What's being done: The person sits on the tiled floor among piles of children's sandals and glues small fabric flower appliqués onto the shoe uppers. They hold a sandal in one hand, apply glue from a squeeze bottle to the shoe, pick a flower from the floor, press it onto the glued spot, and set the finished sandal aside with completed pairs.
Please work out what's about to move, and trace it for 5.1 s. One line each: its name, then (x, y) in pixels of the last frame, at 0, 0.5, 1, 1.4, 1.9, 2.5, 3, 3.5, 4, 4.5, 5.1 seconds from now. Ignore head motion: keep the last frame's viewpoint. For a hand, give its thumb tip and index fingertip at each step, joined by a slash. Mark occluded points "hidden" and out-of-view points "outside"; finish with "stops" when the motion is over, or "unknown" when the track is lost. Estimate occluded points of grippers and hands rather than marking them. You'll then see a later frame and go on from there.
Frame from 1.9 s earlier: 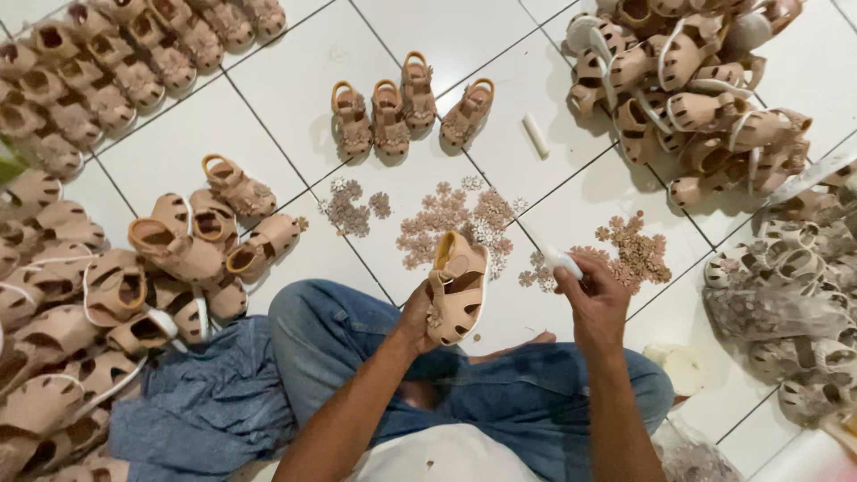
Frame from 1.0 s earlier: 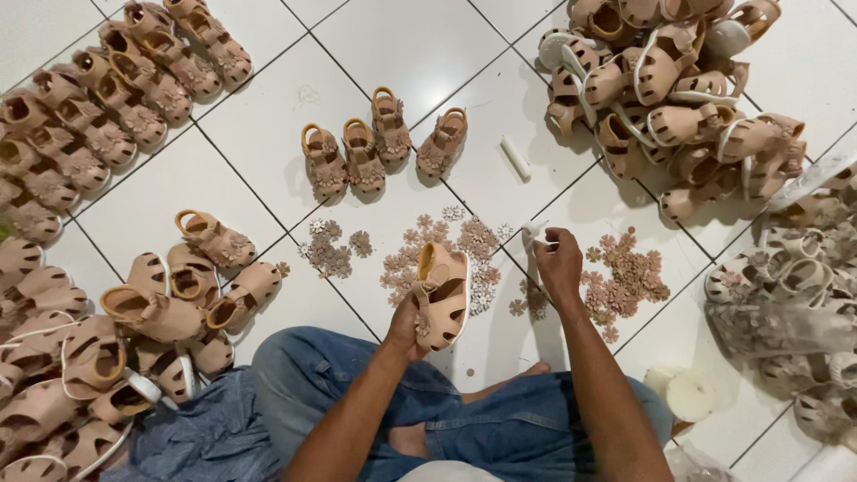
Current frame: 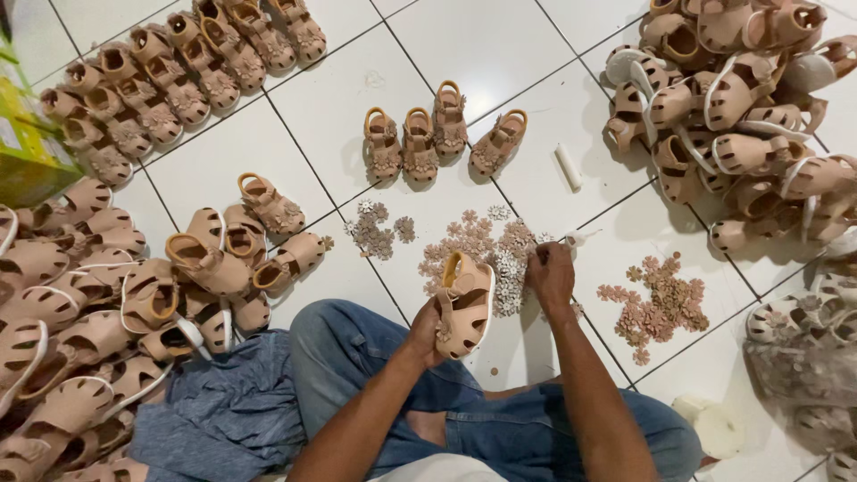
tan child's sandal: (465, 304) (463, 310) (466, 316) (469, 322) (471, 328) (473, 332) (474, 329) (471, 364) (461, 381) (464, 379) (457, 367)
taupe fabric flower: hidden (526, 287) (516, 297) (506, 334) (484, 330) (483, 314) (485, 312) (488, 356) (482, 381) (484, 382) (481, 356)
left hand: (449, 289)/(473, 293) (450, 297)/(472, 301) (451, 300)/(475, 303) (456, 306)/(481, 308) (458, 309)/(483, 312) (460, 308)/(486, 312) (458, 309)/(483, 313) (475, 326)/(495, 334) (480, 338)/(490, 364) (482, 339)/(495, 359) (475, 325)/(484, 348)
right hand: (531, 251)/(537, 248) (530, 278)/(532, 271) (527, 296)/(524, 290) (508, 332)/(502, 324) (497, 334)/(493, 329) (493, 318)/(494, 322) (493, 319)/(496, 325) (503, 368)/(494, 331) (489, 382)/(494, 373) (494, 386)/(493, 377) (491, 376)/(486, 365)

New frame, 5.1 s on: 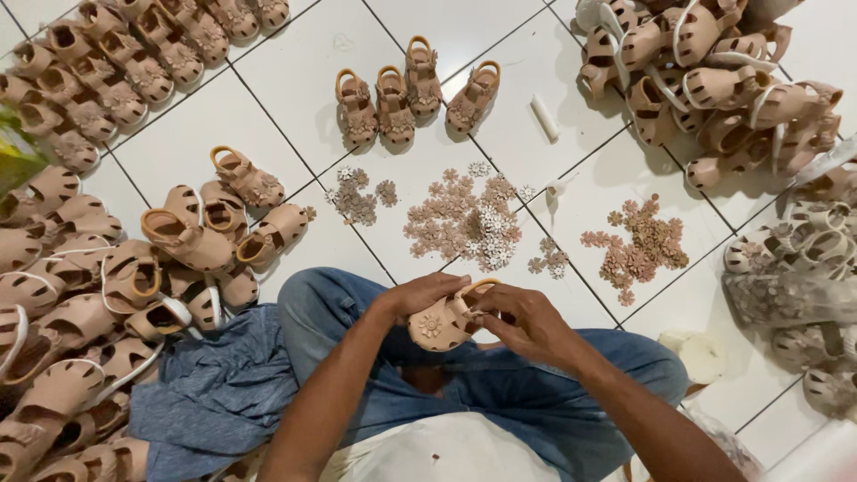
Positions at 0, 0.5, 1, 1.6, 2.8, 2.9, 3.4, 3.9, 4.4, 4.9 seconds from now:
tan child's sandal: (449, 319) (446, 304) (446, 259) (446, 244) (447, 247) stops
white glue squeeze bottle: (553, 191) (553, 191) (558, 191) (562, 260) (530, 311) stops
left hand: (464, 278)/(474, 301) (447, 265)/(473, 290) (419, 243)/(451, 244) (429, 261)/(437, 232) (437, 267)/(433, 230) stops
right hand: (481, 320)/(476, 311) (496, 299)/(491, 282) (542, 194)/(564, 182) (563, 275)/(562, 258) (536, 321)/(545, 301) stops

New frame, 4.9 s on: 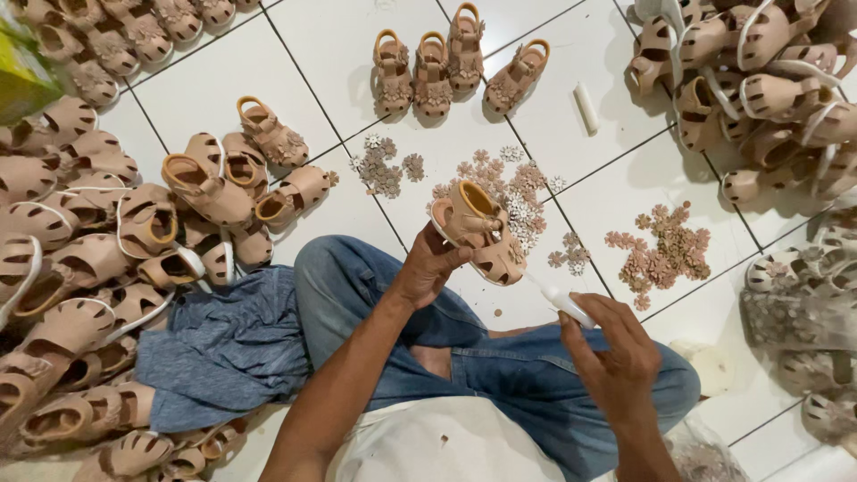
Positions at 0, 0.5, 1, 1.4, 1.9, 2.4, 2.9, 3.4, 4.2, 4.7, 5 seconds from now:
tan child's sandal: (479, 233) (468, 229) (471, 232) (468, 232) (464, 233) (473, 231) (472, 233) (474, 235) (494, 235) (500, 252) (501, 257)
white glue squeeze bottle: (568, 305) (626, 241) (588, 199) (578, 199) stops
small grey fabric flower: hidden hidden hidden hidden (565, 241) (536, 261) (500, 260) (503, 260) (493, 263) hidden hidden
left hand: (468, 252)/(467, 215) (457, 245)/(456, 218) (462, 246)/(460, 217) (457, 248)/(456, 220) (454, 250)/(452, 220) (464, 248)/(460, 219) (469, 258)/(461, 219) (470, 258)/(463, 220) (469, 222)/(495, 224) (479, 229)/(494, 253) (487, 234)/(502, 253)
right hand: (567, 317)/(580, 294) (618, 253)/(625, 240) (574, 199)/(585, 204) (595, 226)/(605, 220) (564, 242)/(570, 243) (547, 267)/(546, 264) (507, 264)/(511, 267) (510, 265)/(511, 268) (518, 251)/(526, 213) (480, 285)/(485, 282) (481, 285)/(488, 288)

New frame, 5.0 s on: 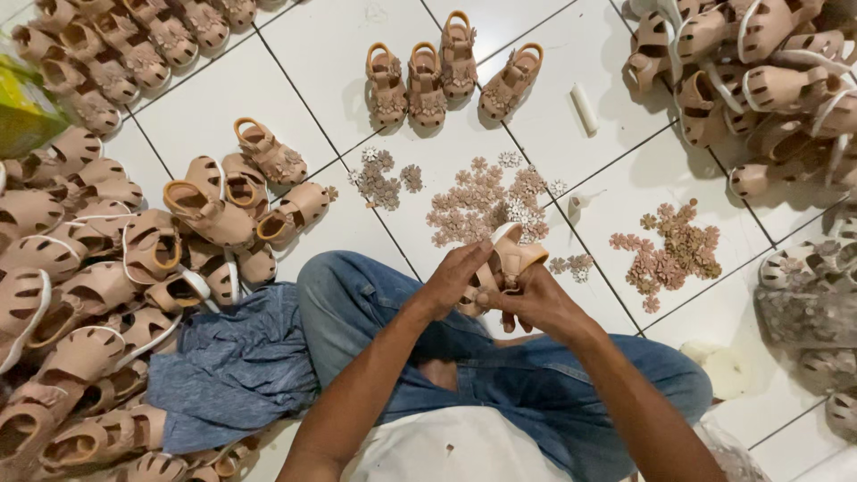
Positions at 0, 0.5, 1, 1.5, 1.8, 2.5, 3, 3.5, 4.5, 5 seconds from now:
tan child's sandal: (501, 268) (503, 271) (502, 265) (474, 229) (468, 233) (476, 237) (473, 241) (474, 241) (473, 242) (453, 237)
white glue squeeze bottle: (576, 205) (576, 205) (576, 205) (576, 205) (587, 203) (553, 332) (539, 334) (547, 334) (546, 330) (606, 270)
taupe fabric flower: hidden hidden hidden hidden hidden (485, 215) (482, 220) (482, 220) (482, 220) (455, 218)
small grey fabric flower: hidden hidden hidden (471, 257) (463, 263) (466, 273) (462, 277) (462, 278) (460, 278) (437, 273)
left hand: (485, 245)/(502, 263) (489, 248)/(504, 266) (480, 241)/(501, 255) (449, 210)/(492, 215) (442, 217)/(477, 223) (446, 226)/(482, 220) (442, 230)/(481, 221) (445, 232)/(482, 223) (443, 232)/(479, 225) (431, 228)/(465, 226)
right hand: (482, 297)/(490, 299) (487, 303)/(491, 306) (505, 284)/(503, 279) (569, 200)/(605, 185) (578, 204)/(592, 202) (560, 336)/(574, 317) (546, 339)/(557, 317) (553, 336)/(566, 316) (548, 336)/(558, 313) (606, 282)/(614, 266)

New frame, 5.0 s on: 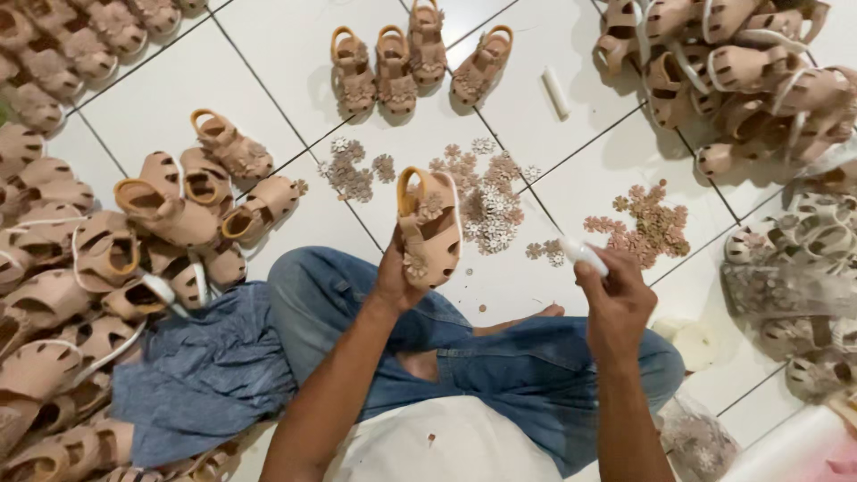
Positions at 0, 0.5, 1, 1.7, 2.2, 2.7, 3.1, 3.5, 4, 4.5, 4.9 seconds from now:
tan child's sandal: (428, 228) (411, 230) (416, 232) (417, 235) (439, 240) stops
white glue squeeze bottle: (581, 254) (552, 187) stops
taupe fabric flower: (430, 208) (411, 210) (418, 212) (421, 212) (444, 218) stops
small grey fabric flower: (414, 265) (399, 264) (403, 265) (403, 269) (425, 273) (429, 274) (428, 275) (428, 275) (427, 278) (422, 274) (423, 273)
pink fabric flower: hidden (600, 224) (596, 224) (580, 234) (566, 243) (552, 254) (547, 254) (547, 250) (567, 222) (557, 218) (547, 230)
left hand: (405, 219)/(440, 216) (392, 223)/(421, 216) (397, 225)/(425, 221) (397, 228)/(427, 222) (416, 228)/(451, 226) (416, 230)/(453, 227) (416, 231)/(451, 229) (417, 232)/(452, 229) (418, 234)/(454, 234) (412, 232)/(446, 230) (413, 230)/(447, 228)
right hand: (581, 267)/(589, 250) (543, 188)/(554, 190) (585, 222)/(594, 226) (582, 221)/(588, 224) (566, 248)/(571, 249) (551, 252)/(552, 252) (551, 248)/(552, 252) (550, 249)/(551, 250) (565, 226)/(571, 221) (554, 221)/(560, 212) (558, 224)/(557, 220)

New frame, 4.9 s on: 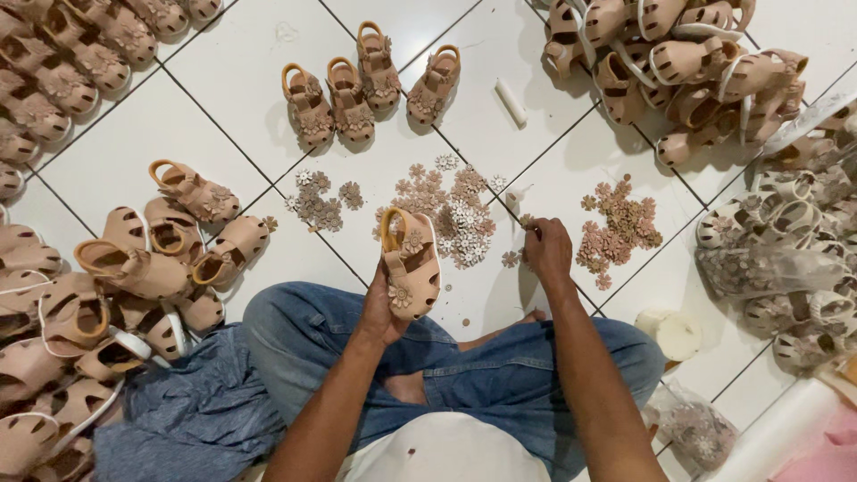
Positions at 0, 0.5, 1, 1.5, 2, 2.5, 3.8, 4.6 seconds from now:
tan child's sandal: (410, 262) (421, 264) (433, 266) (434, 267) (435, 269) (434, 272) (478, 273) (478, 277)
taupe fabric flower: (412, 241) (424, 243) (441, 246) (446, 248) (447, 251) (448, 257) hidden hidden
small grey fabric flower: (399, 296) (411, 296) (427, 303) (430, 304) (430, 306) (430, 310) hidden hidden
pink fabric flower: (516, 239) (499, 261) (456, 296) (450, 300) (448, 298) (450, 302) (455, 308) hidden
left hand: (385, 255)/(418, 249) (395, 256)/(432, 252) (401, 258)/(441, 251) (401, 256)/(438, 248) (400, 259)/(438, 250) (400, 259)/(440, 256) (449, 318)/(449, 294) (456, 310)/(448, 300)
right hand: (530, 230)/(529, 226) (510, 266)/(502, 265) (465, 298)/(463, 300) (459, 300)/(459, 305) (455, 300)/(459, 307) (451, 299)/(465, 315) (471, 308)/(463, 307) (466, 311)/(463, 313)

